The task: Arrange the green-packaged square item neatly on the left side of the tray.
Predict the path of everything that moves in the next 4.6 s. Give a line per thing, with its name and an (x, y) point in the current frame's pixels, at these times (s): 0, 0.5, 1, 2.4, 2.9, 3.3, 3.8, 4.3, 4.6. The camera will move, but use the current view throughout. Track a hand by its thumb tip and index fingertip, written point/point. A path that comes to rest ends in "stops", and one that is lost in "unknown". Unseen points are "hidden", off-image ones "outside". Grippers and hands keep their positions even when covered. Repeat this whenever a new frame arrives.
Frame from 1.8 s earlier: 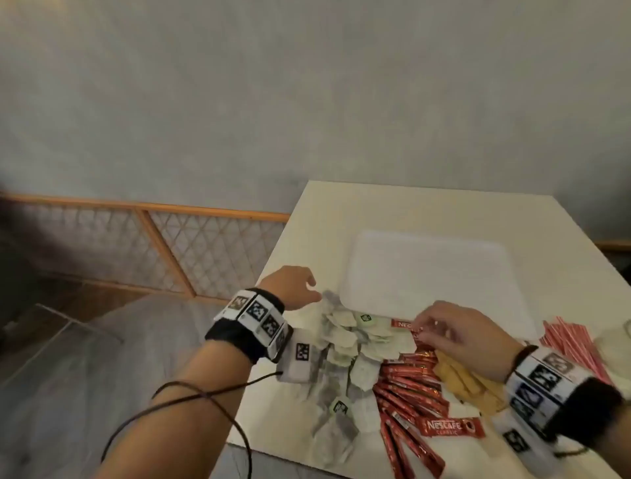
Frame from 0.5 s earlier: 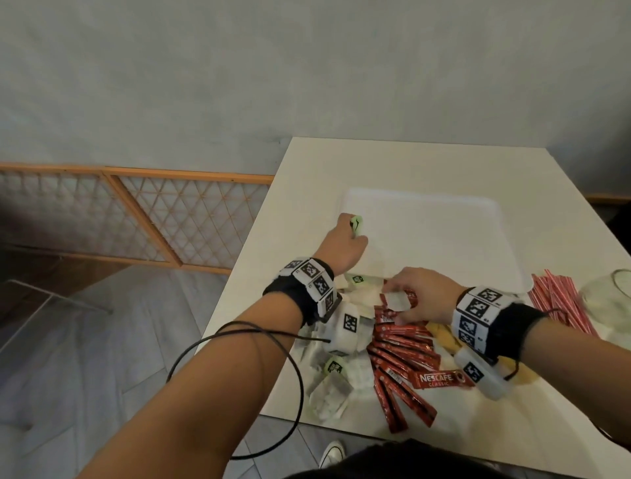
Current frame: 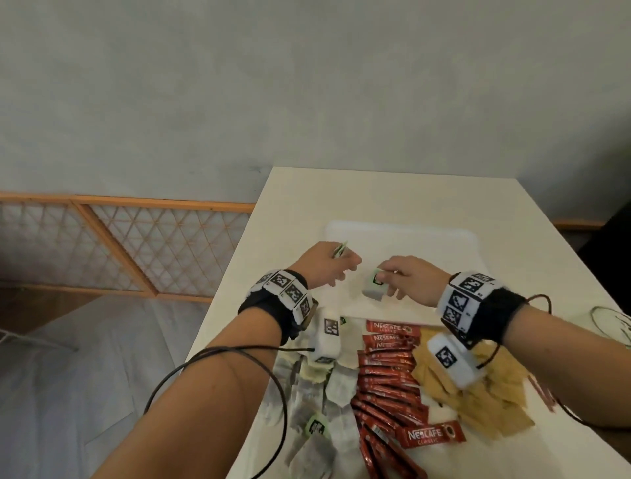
green-tagged tea bag: (376, 283) (347, 250) (334, 222) hidden (331, 214) stops
green-tagged tea bag: hidden hidden hidden (353, 196) (359, 232) (350, 221) (347, 213) stops
green-tagged tea bag: hidden hidden hidden hidden hidden hidden (345, 223) (381, 231) (376, 221)
bunch of tea bags: (340, 251) (305, 216) (307, 210) (340, 189) (327, 234) (325, 231) (333, 215) (351, 212) (345, 213)
left hand: (356, 257)/(355, 264) (308, 205)/(314, 209) (314, 202)/(317, 207) (349, 190)/(351, 201) (340, 227)/(337, 235) (338, 222)/(334, 231) (339, 226)/(347, 222) (362, 221)/(363, 221) (383, 227)/(378, 238)
right hand: (377, 273)/(375, 280) (352, 240)/(343, 240) (340, 215)/(335, 214) (365, 185)/(357, 188) (365, 228)/(365, 228) (357, 215)/(355, 217) (356, 215)/(352, 217) (388, 219)/(391, 222) (383, 220)/(389, 225)

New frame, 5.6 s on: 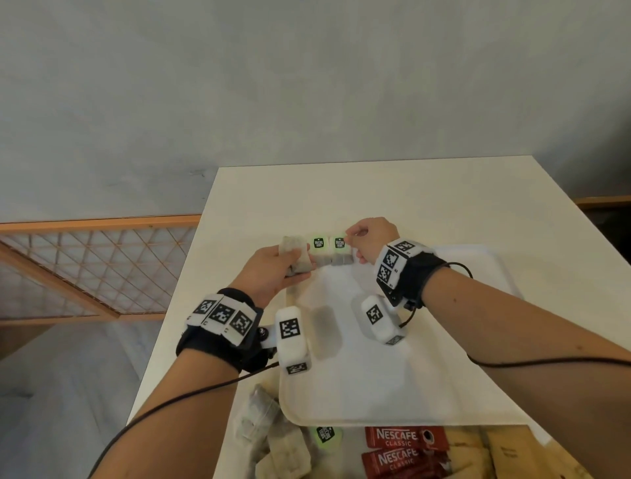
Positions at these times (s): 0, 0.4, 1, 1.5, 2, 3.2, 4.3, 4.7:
green-tagged tea bag: hidden (327, 259) (340, 261) (340, 279) (301, 262) hidden (300, 257) (300, 257)
green-tagged tea bag: hidden hidden hidden (290, 251) (269, 257) (349, 256) (321, 257) (323, 263)
left hand: (297, 249)/(307, 250) (332, 256)/(334, 256) (354, 271)/(347, 287) (296, 246)/(301, 255) (261, 242)/(271, 253) (356, 254)/(342, 247) (308, 267)/(286, 247) (313, 329)/(304, 299)
right hand: (345, 236)/(346, 236) (338, 245)/(337, 246) (356, 253)/(362, 263) (345, 266)/(347, 269) (301, 251)/(302, 251) (347, 239)/(356, 242) (325, 243)/(326, 244) (348, 297)/(348, 291)

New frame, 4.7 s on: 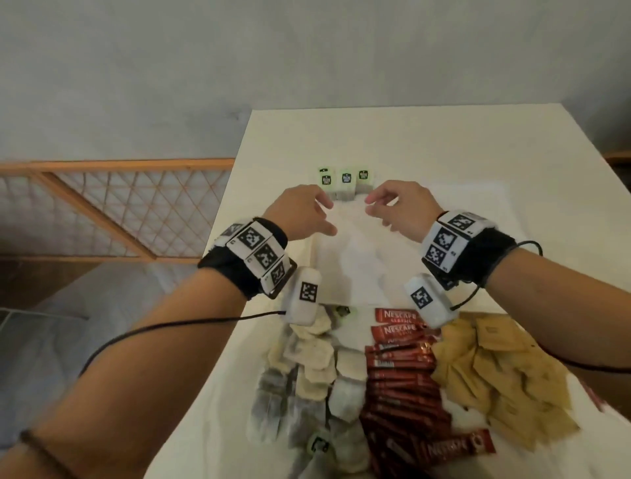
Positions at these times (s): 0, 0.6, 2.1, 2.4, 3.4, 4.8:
green-tagged tea bag: hidden hidden hidden hidden (424, 247) (380, 208)
bunch of tea bags: hidden hidden (357, 300) (395, 314) (383, 276) (336, 207)
left hand: (337, 229)/(330, 208) (365, 396)/(366, 339) (366, 300)/(351, 292) (402, 297)/(395, 292) (398, 274)/(396, 267) (337, 197)/(336, 203)
right hand: (368, 207)/(368, 203) (378, 344)/(381, 349) (421, 342)/(433, 331) (412, 321)/(402, 312) (429, 225)/(432, 234) (382, 201)/(385, 202)

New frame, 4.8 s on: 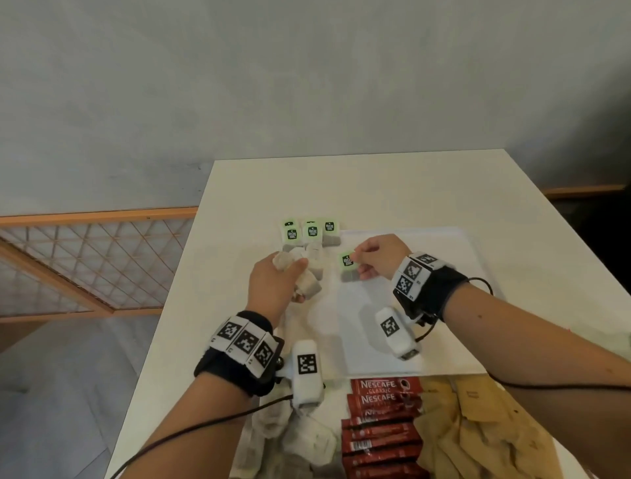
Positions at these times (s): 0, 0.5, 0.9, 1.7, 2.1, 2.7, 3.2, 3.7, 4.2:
green-tagged tea bag: (349, 266) (330, 238) stops
green-tagged tea bag: hidden hidden (329, 255) (321, 281) (305, 271) (292, 247) stops
green-tagged tea bag: hidden hidden hidden hidden hidden hidden (335, 275) (336, 279) (321, 271)
bunch of tea bags: (303, 270) (296, 264) (309, 271) (309, 291) (270, 272) (276, 277) (302, 292) (331, 308) (302, 285)
left hand: (304, 259)/(303, 265) (294, 255)/(293, 258) (315, 259)/(315, 255) (311, 282)/(312, 291) (277, 270)/(285, 280) (284, 262)/(284, 271) (300, 274)/(307, 278) (332, 278)/(337, 287) (308, 268)/(312, 278)
right hand: (351, 258)/(353, 258) (334, 233)/(339, 231) (332, 246)/(334, 252) (327, 270)/(327, 263) (309, 262)/(311, 259) (301, 231)/(305, 236) (345, 265)/(347, 267) (344, 263)/(343, 269) (323, 261)/(322, 258)

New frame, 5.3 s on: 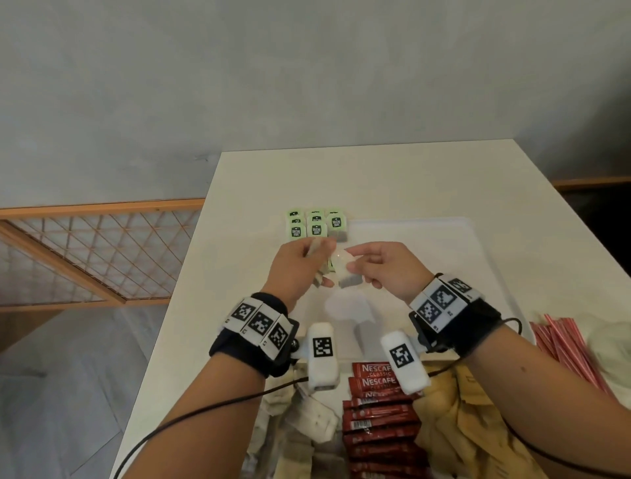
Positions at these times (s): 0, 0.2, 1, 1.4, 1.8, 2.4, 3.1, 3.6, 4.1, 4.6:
green-tagged tea bag: (345, 267) (358, 268) (353, 267) (347, 246) (334, 232) stops
green-tagged tea bag: hidden hidden hidden hidden hidden (339, 264) (339, 263) (309, 255) (297, 245) (297, 244)
green-tagged tea bag: hidden hidden hidden hidden hidden hidden hidden hidden (276, 266) (329, 253)
bunch of tea bags: (320, 262) (309, 250) (331, 256) (311, 267) (307, 259) hidden hidden hidden hidden hidden
left hand: (334, 243)/(337, 243) (323, 248)/(330, 253) (345, 255)/(344, 265) (317, 259)/(321, 262) (304, 255)/(313, 260) (322, 263)/(325, 264) (336, 257)/(334, 262) (272, 257)/(281, 248) (279, 234)/(290, 227) (332, 256)/(319, 239)
right hand: (348, 267)/(346, 256) (360, 263)/(363, 260) (356, 251)/(356, 248) (350, 236)/(353, 235) (337, 225)/(342, 221) (343, 252)/(348, 254) (340, 254)/(342, 256) (308, 244)/(308, 242) (303, 237)/(310, 221) (334, 248)/(342, 251)

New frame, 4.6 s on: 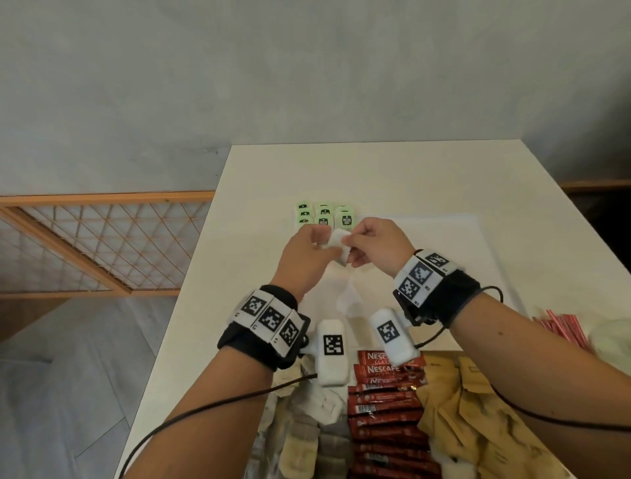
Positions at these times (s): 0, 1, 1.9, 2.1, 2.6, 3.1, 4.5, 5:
green-tagged tea bag: (338, 244) (331, 242) (326, 238) stops
bunch of tea bags: hidden hidden hidden (283, 376) (297, 378) (365, 375) (433, 360) (413, 344)
white tea bag: hidden hidden hidden hidden hidden hidden (466, 333) (475, 346)
left hand: (341, 247)/(329, 230) (315, 246)/(304, 233) (285, 309)/(271, 302) (275, 345)/(231, 375) (292, 381)/(274, 388) (374, 401)/(369, 357) (466, 363)/(458, 359) (432, 343)/(433, 360)
right hand: (343, 239)/(350, 242) (341, 232)/(341, 232) (354, 317)/(352, 312) (364, 349)/(361, 344) (383, 380)/(380, 370) (373, 388)/(357, 357) (479, 316)/(466, 311) (479, 316)/(478, 320)

